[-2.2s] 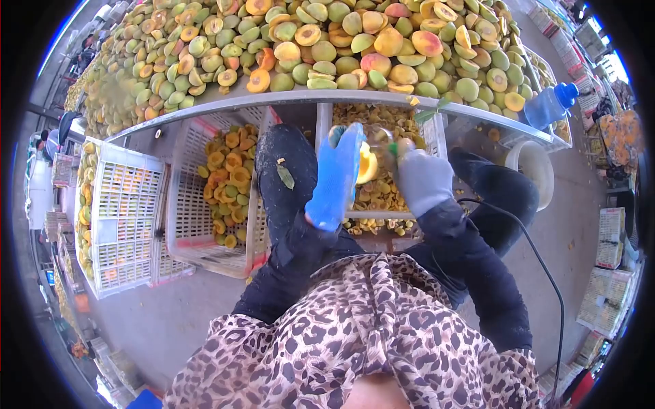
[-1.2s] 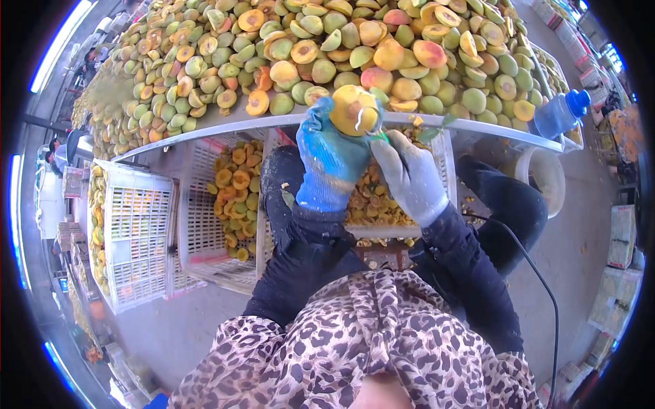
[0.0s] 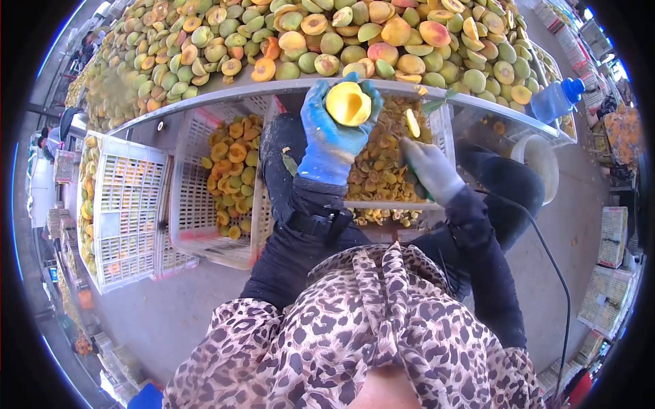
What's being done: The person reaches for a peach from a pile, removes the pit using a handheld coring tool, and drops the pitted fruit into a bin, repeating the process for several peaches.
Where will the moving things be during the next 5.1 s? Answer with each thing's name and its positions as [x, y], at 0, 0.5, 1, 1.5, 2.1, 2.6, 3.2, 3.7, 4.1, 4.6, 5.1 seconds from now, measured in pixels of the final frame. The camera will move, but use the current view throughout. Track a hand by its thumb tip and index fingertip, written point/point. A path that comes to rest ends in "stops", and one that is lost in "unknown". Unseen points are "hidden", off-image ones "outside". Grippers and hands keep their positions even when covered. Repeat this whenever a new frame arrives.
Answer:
green-handled coring tool: [406, 151] [391, 133] [388, 162] [384, 95] [388, 145] [411, 175] [416, 154] [414, 133] [393, 120] [402, 154] [359, 117]
yellow peach half: [348, 103] [365, 136] hidden hidden hidden hidden hidden hidden hidden hidden hidden
small green peach half: [326, 64] [326, 64] [326, 60] [355, 65] [376, 118] [391, 137] [400, 125] [360, 90] [371, 128] hidden hidden
left hand: [325, 83]/[356, 74] [355, 108]/[373, 123] [329, 58]/[315, 47] [368, 62]/[362, 55] [349, 69]/[383, 93] [389, 79]/[411, 126] [378, 87]/[412, 99] [338, 66]/[360, 67] [373, 126]/[365, 101] [257, 69]/[235, 59] [252, 60]/[273, 50]
right hand: [410, 138]/[407, 165] [391, 140]/[405, 137] [386, 165]/[399, 164] [380, 103]/[381, 112] [384, 153]/[380, 148] [400, 147]/[402, 192] [422, 133]/[419, 173] [405, 131]/[403, 148] [384, 125]/[405, 129] [395, 153]/[408, 157] [352, 124]/[362, 131]

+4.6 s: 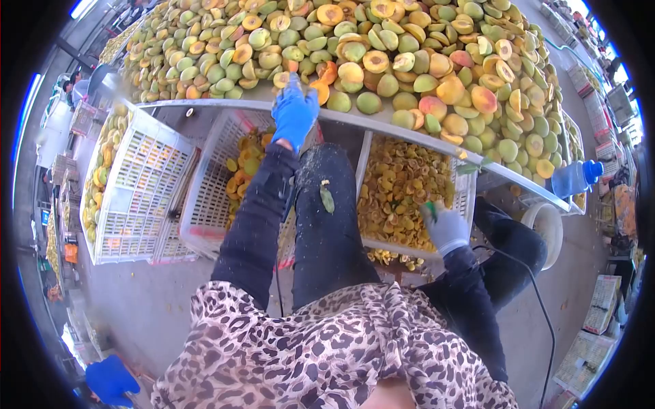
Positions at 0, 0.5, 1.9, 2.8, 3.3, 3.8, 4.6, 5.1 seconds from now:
green-handled coring tool: [430, 209] [407, 173] [430, 242] [450, 197] [451, 190] [425, 200] [429, 183] [425, 201]
orange peach half: [316, 93] [334, 97] [429, 205] [403, 172] [409, 196] hidden hidden hidden
green peach half: [339, 102] [339, 102] [339, 102] [339, 102] [339, 102] [348, 100] [417, 163] [411, 180]
left hand: [313, 92]/[292, 75] [318, 87]/[338, 81] [445, 174]/[444, 201] [406, 173]/[405, 161] [414, 191]/[407, 182] [364, 106]/[345, 92] [417, 144]/[428, 134] [401, 151]/[418, 144]
right hand: [424, 207]/[434, 212] [401, 179]/[406, 186] [432, 219]/[425, 256] [447, 199]/[456, 199] [452, 196]/[452, 199] [420, 202]/[430, 204] [423, 186]/[427, 190] [421, 206]/[416, 206]

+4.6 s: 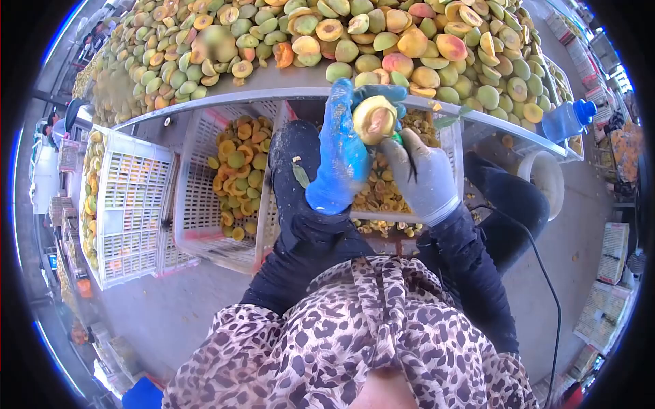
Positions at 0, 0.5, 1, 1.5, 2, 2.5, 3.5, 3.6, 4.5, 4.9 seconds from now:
green-handled coring tool: [395, 139] [392, 159] [407, 193] [423, 174] [407, 144] [445, 152] [398, 129] [397, 136] [410, 177] [412, 191]
green peach half: [375, 120] [370, 140] [388, 147] [371, 120] [386, 148] [248, 137] hidden hidden hidden hidden
green peach half: [339, 73] [339, 73] [339, 73] [339, 73] [339, 73] [339, 73] [381, 109] [380, 116] [401, 153] [407, 154]
left hand: [368, 98]/[383, 87] [351, 109]/[372, 99] [384, 123]/[390, 110] [351, 99]/[376, 97] [361, 112]/[390, 121] [275, 131]/[265, 131] [369, 89]/[389, 87] [379, 103]/[376, 79] [395, 103]/[421, 139] [361, 100]/[409, 120]
right hand: [387, 144]/[397, 148] [387, 165]/[386, 167] [403, 166]/[404, 212] [417, 157]/[411, 190] [403, 152]/[420, 146] [442, 149]/[455, 152] [388, 133]/[396, 141] [388, 142]/[397, 149] [406, 174]/[408, 189] [410, 180]/[413, 215]

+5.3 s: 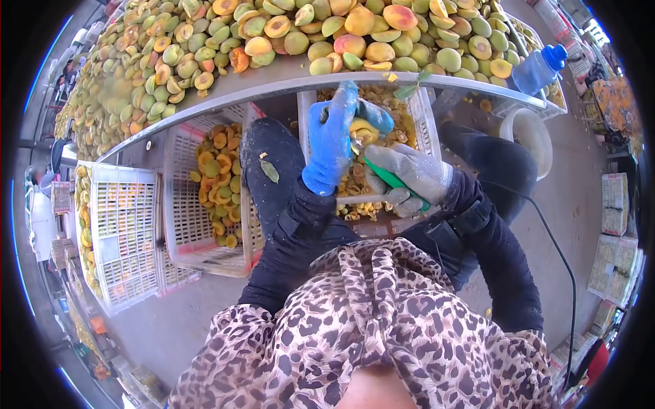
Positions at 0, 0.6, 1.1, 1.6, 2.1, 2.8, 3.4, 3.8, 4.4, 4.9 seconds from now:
green-handled coring tool: [383, 174] [403, 138] [399, 126] [366, 159] [337, 91] [352, 177] [378, 117] [398, 137] [380, 141] [353, 104]
green peach half: [363, 133] [331, 98] [317, 156] hidden hidden hidden hidden hidden hidden hidden
yellow-orange peach half: [258, 47] [258, 47] [258, 47] [259, 46] [310, 78] [334, 128] [332, 108] [231, 118] hidden hidden
yellow-green peach half: [321, 67] [321, 67] [321, 67] [321, 67] [321, 67] [321, 67] [321, 67] [321, 67] [296, 64] [331, 87]
left hand: [341, 89]/[367, 104] [314, 75]/[335, 75] [302, 127]/[303, 134] [274, 49]/[251, 28] [312, 80]/[306, 47] [334, 134]/[328, 76] [331, 102]/[331, 87] [233, 114]/[221, 111] [299, 54]/[295, 49] [288, 60]/[332, 59]
right hand: [370, 148]/[385, 189] [398, 112]/[392, 144] [394, 129]/[404, 126] [362, 160]/[378, 161] [328, 98]/[341, 100] [338, 152]/[351, 197] [364, 125]/[375, 121] [391, 139]/[407, 140] [373, 144]/[387, 140] [342, 108]/[353, 117]

